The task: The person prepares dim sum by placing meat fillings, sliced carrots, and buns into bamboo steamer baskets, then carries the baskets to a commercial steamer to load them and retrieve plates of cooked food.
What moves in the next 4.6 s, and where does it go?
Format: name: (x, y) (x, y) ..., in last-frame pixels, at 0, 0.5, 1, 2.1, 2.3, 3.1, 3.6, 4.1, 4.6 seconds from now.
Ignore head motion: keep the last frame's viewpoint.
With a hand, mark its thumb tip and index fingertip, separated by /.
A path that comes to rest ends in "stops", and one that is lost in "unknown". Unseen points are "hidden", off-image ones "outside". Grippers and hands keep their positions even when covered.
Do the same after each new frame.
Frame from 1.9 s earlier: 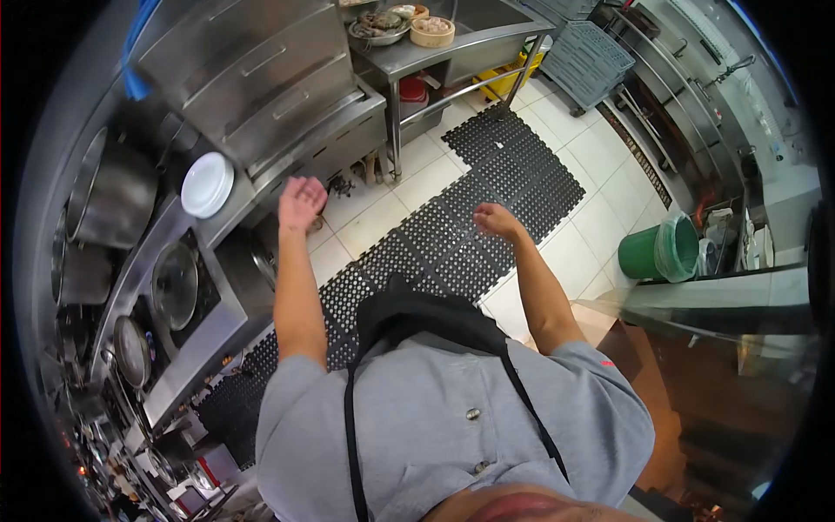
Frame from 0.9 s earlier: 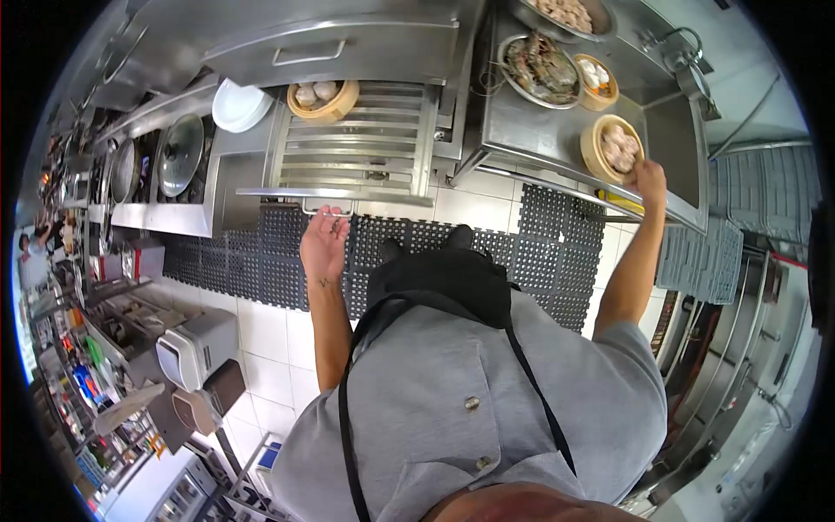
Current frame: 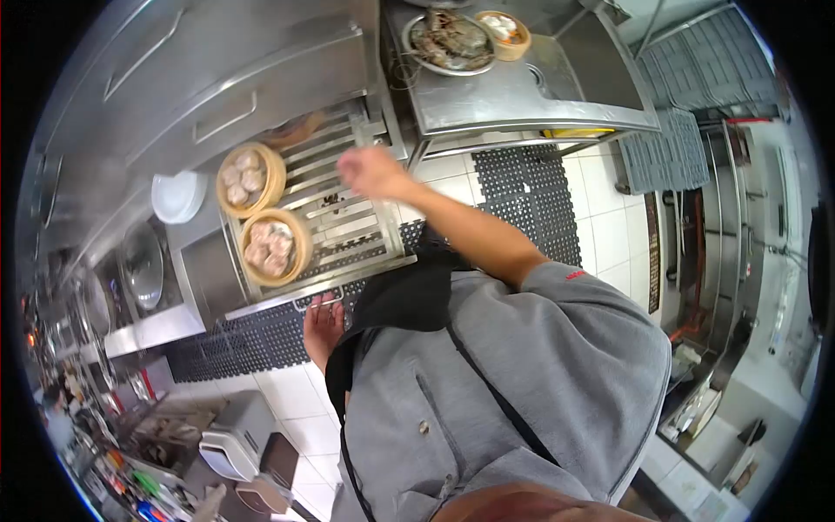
steel steamer drawer: (321, 241) (321, 240) (315, 261) (281, 225) (269, 183) (235, 196) stops
steel steamer drawer: (230, 117) (230, 117) (230, 117) (230, 117) (230, 117) (233, 141) (265, 268) (270, 278) (270, 278)
bamboo basket of white dumplings with carrot slices: (502, 34) (505, 35) (523, 122) (304, 166) (304, 166) hidden hidden hidden hidden
white plate: (176, 196) (176, 196) (176, 196) (176, 196) (176, 196) (178, 189) (157, 223) (152, 311) (172, 337)
left hand: (305, 307)/(317, 297) (304, 309)/(318, 298) (313, 308)/(321, 297) (286, 227)/(296, 222) (282, 189)/(291, 181) (176, 207)/(174, 219) (153, 240)/(151, 233) (152, 327)/(146, 324) (175, 349)/(170, 347)
right hand: (357, 167)/(351, 161) (519, 41)/(519, 50) (555, 120)/(552, 115) (395, 156)/(392, 147) (364, 165)/(361, 149) (228, 185)/(227, 174) (276, 327)/(268, 309) (345, 204)/(337, 207) (325, 201)/(287, 206)

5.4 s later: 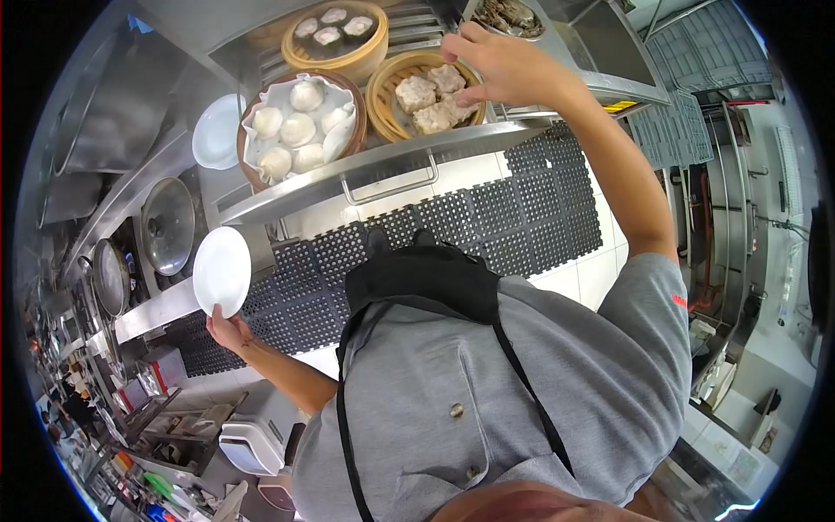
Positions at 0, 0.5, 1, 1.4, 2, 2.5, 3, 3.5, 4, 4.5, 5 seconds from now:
steel steamer drawer: (384, 164) (384, 164) (376, 161) (348, 57) (339, 19) (299, 28) stops
white plate: (222, 271) (206, 209) (215, 148) (221, 129) stops
left hand: (214, 304)/(210, 303) (201, 238)/(196, 233) (216, 171)/(208, 169) (217, 156)/(216, 156) (210, 214)/(218, 218) (247, 249)/(258, 251) (270, 262)/(280, 261) (288, 264)/(302, 265) (295, 264)/(307, 266) (297, 271)/(308, 272) (300, 275)/(312, 277)
right hand: (465, 92)/(456, 57) (441, 220)/(447, 211) (387, 187)/(372, 216) (351, 69)/(338, 92) (339, 19)/(342, 21) outside outside outside (352, 11)/outside (349, 42)/outside (348, 29)/outside

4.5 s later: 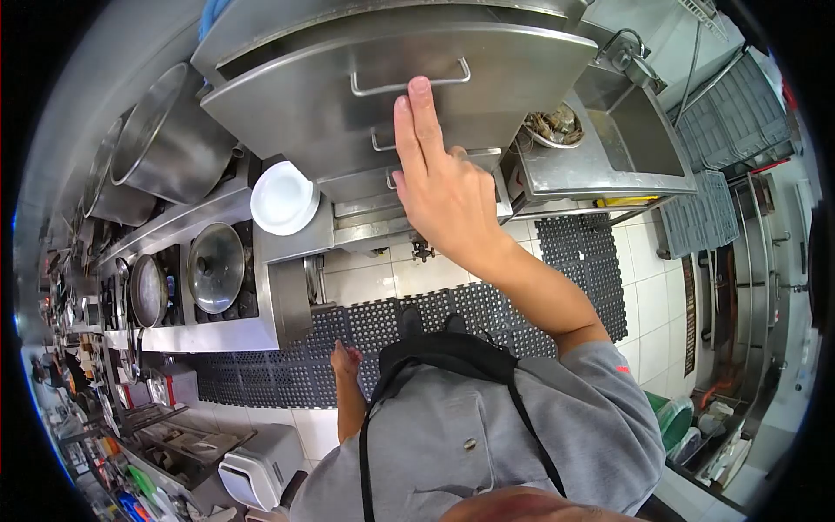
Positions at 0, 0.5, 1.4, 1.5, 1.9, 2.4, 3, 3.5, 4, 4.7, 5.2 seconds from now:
steel steamer drawer: (372, 184) (372, 184) (372, 184) (372, 184) (372, 184) (372, 184) (372, 184) (372, 184) (372, 184) (372, 184) (413, 187)
steel steamer drawer: (372, 151) (372, 151) (372, 151) (372, 151) (372, 151) (372, 151) (403, 146) (421, 239) (425, 278) (401, 148) (406, 139)
steel steamer drawer: (407, 81) (398, 80) (399, 71) (399, 70) (396, 61) (395, 60) (391, 109) (391, 109) hidden hidden hidden
left hand: (334, 340)/(344, 343) (335, 344)/(346, 347) (335, 348)/(348, 353) (334, 350)/(347, 355) (328, 359)/(341, 362) (328, 368)/(339, 369) (339, 375)/(349, 377) (344, 365)/(355, 370) (353, 357)/(361, 365) (351, 364)/(355, 370) (361, 377)/(349, 374)
right hand: (414, 175)/(409, 107) (414, 163)/(402, 99) (404, 143)/(396, 85) (405, 141)/(395, 84) (400, 132)/(387, 77) (397, 131)/(377, 83) (404, 167)/(406, 157) (440, 276)/(437, 271) (447, 317)/(442, 309) (408, 158)/(403, 152) (418, 203)/(418, 192)

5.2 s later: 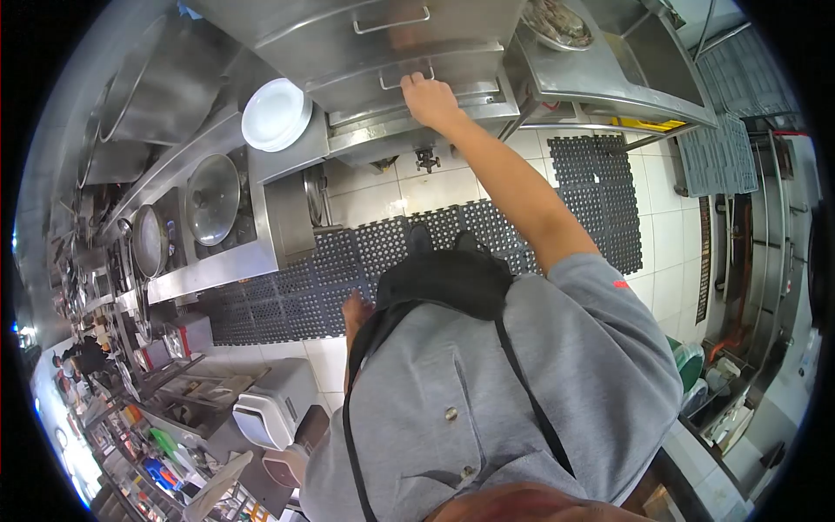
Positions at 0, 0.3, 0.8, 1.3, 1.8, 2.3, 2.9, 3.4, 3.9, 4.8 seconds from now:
steel steamer drawer: (404, 78) (426, 133) (434, 183) (426, 190) (425, 194) (427, 207) (427, 209) (426, 214) (424, 220) (425, 221)
bamboo basket of white dumplings with carrot slices: hidden (449, 157) (449, 157) (449, 157) (454, 160) (458, 175) stops
dark bamboo basket with a dish of braised meat: hidden hidden (420, 67) (420, 67) (420, 67) (418, 65) (429, 70) (425, 72) (423, 71) (445, 85)
left hand: (365, 296)/(353, 293) (364, 243)/(368, 245) (447, 246)/(449, 230) (440, 237)/(447, 215) (432, 225)/(449, 222) (435, 239)/(452, 235) (435, 240)/(452, 236) (436, 240)/(454, 236) (436, 241)/(455, 237) (430, 265)/(442, 257)
right hand: (412, 96)/(411, 85) (424, 155)/(427, 149) (436, 237)/(437, 230) (464, 170)/(467, 164) (476, 134)/(478, 131) (447, 105)/(442, 99) (467, 106)/(467, 104) (449, 70)/(456, 80) (451, 79)/(454, 82) (485, 103)/(482, 107)

